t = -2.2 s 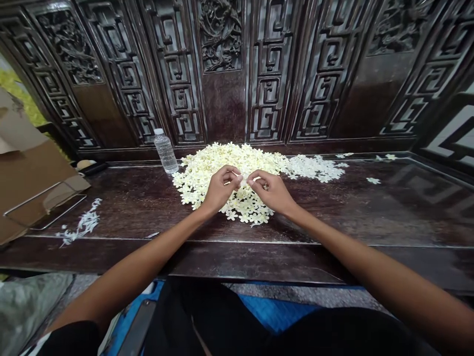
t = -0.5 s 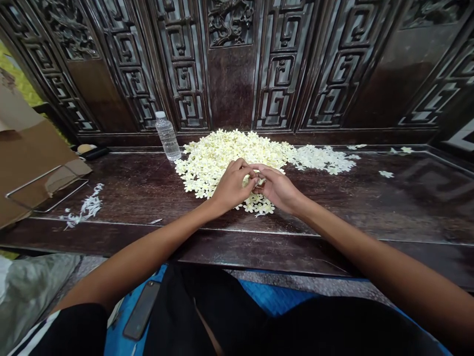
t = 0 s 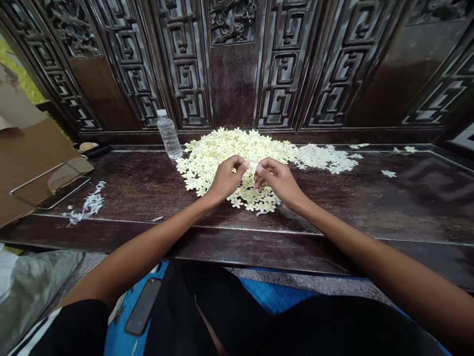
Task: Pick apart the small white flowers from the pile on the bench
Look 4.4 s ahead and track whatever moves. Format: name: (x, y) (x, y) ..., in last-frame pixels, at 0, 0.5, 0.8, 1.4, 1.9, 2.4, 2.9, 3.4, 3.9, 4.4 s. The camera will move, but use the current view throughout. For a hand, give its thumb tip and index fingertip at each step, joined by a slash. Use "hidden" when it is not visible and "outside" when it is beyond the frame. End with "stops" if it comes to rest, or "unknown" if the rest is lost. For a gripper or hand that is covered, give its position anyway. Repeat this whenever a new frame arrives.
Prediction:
left hand: (253, 160)/(246, 171) (256, 161)/(244, 177) (257, 163)/(245, 178) (257, 165)/(245, 177) (258, 165)/(251, 178) (260, 166)/(250, 179) (260, 165)/(250, 178) (255, 164)/(245, 178) (255, 163)/(246, 177) (253, 164)/(247, 173)
right hand: (254, 166)/(258, 172) (257, 163)/(259, 168) (257, 166)/(254, 165) (254, 172)/(255, 174) (255, 173)/(261, 178) (253, 173)/(256, 173) (257, 167)/(260, 170) (303, 143)/(312, 141) (254, 168)/(257, 176) (254, 171)/(259, 175)

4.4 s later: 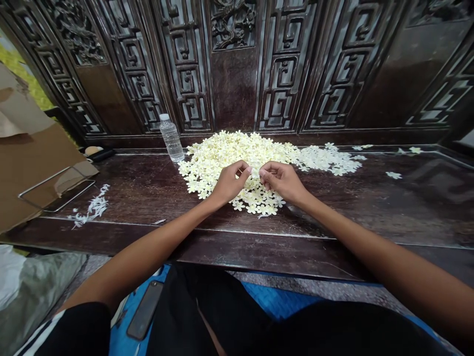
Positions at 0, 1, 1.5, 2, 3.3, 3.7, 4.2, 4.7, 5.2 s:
small white flower: hidden (251, 183) (252, 173) (254, 172) (258, 174) (257, 179) (256, 176) stops
left hand: (255, 167)/(249, 176) (250, 183)/(246, 183) (251, 168)/(251, 172) (258, 173)/(257, 169) (263, 176)/(259, 177) (258, 184)/(253, 184) (263, 180)/(250, 184) (266, 174)/(253, 183) (267, 176)/(254, 184)
right hand: (255, 174)/(261, 177) (257, 182)/(251, 180) (256, 174)/(256, 179) (255, 175)/(258, 180) (259, 177)/(260, 182) (256, 185)/(262, 190) (255, 180)/(263, 187) (256, 175)/(263, 182) (259, 172)/(265, 182)

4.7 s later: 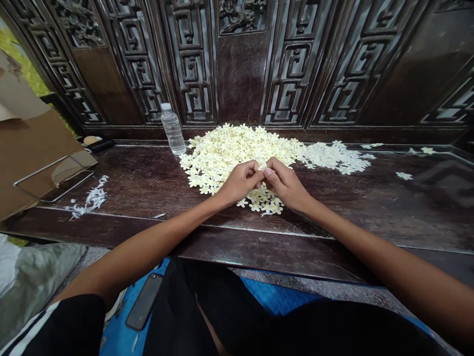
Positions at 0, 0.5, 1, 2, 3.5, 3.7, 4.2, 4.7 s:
right hand: (263, 170)/(269, 178) (266, 168)/(271, 179) (268, 165)/(273, 181) (275, 158)/(271, 179) (266, 173)/(266, 180) (265, 176)/(265, 183) (264, 171)/(264, 180) (266, 169)/(262, 178)

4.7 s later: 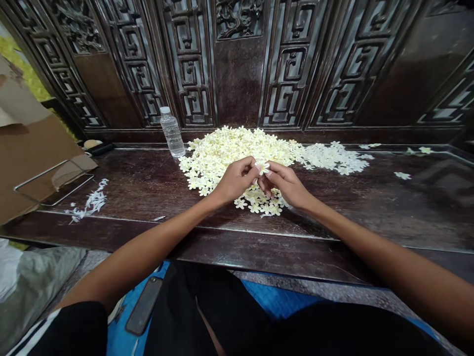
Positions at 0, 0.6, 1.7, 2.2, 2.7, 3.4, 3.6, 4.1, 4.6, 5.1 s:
left hand: (268, 165)/(256, 177) (265, 163)/(255, 178) (263, 172)/(256, 177) (261, 172)/(255, 177) (263, 177)/(258, 179) (264, 174)/(262, 178) (265, 173)/(261, 178) (261, 173)/(261, 175) (267, 163)/(261, 165) (270, 170)/(257, 175)
right hand: (264, 171)/(261, 179) (257, 178)/(258, 165) (260, 179)/(255, 165) (261, 177)/(258, 172) (267, 176)/(261, 180) (276, 172)/(265, 179) (268, 170)/(264, 176) (264, 172)/(262, 172) (264, 170)/(267, 170) (264, 180)/(268, 174)

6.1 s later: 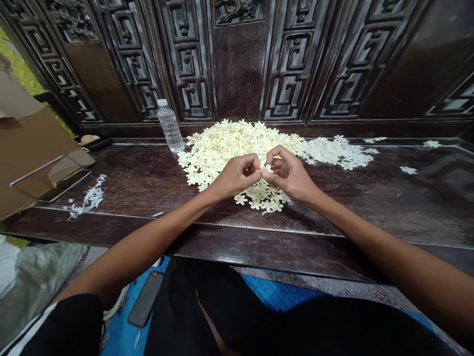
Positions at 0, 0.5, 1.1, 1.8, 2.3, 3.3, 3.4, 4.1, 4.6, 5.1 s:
small white flower: (266, 170) (264, 168) (268, 166) (266, 167) (267, 164) (267, 161) (268, 160) (269, 164) (270, 161) (268, 164)
left hand: (271, 175)/(256, 175) (272, 168)/(258, 171) (273, 167)/(260, 172) (272, 170)/(260, 175) (274, 167)/(266, 174) (269, 158)/(266, 170) (269, 159)/(266, 170) (271, 162)/(264, 173) stops
right hand: (261, 176)/(269, 166) (268, 171)/(265, 162) (273, 158)/(266, 164) (267, 165)/(271, 173) (267, 162)/(278, 176) (268, 160)/(276, 175) (270, 157)/(280, 175) (271, 160)/(276, 177) (271, 157)/(284, 176) (271, 162)/(274, 178)

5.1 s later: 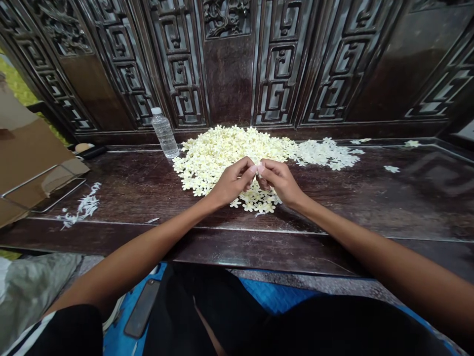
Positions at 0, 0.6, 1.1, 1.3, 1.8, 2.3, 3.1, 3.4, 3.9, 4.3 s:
small white flower: (258, 168) (257, 169) (256, 166) (255, 166) (251, 169) (246, 165) (252, 167) (254, 166) (257, 165) hidden
left hand: (260, 168)/(253, 176) (259, 167)/(254, 179) (259, 166)/(252, 177) (257, 163)/(250, 177) (257, 165)/(252, 174) (248, 161)/(244, 173) (254, 163)/(251, 175) (257, 164)/(252, 173) (245, 164)/(246, 171) (248, 163)/(245, 172)
right hand: (260, 166)/(264, 180) (256, 166)/(265, 179) (255, 165)/(263, 178) (254, 167)/(263, 178) (254, 172)/(261, 177) (301, 142)/(309, 137) (253, 171)/(266, 179) (255, 168)/(265, 176) (262, 162)/(269, 171) (294, 148)/(297, 139)

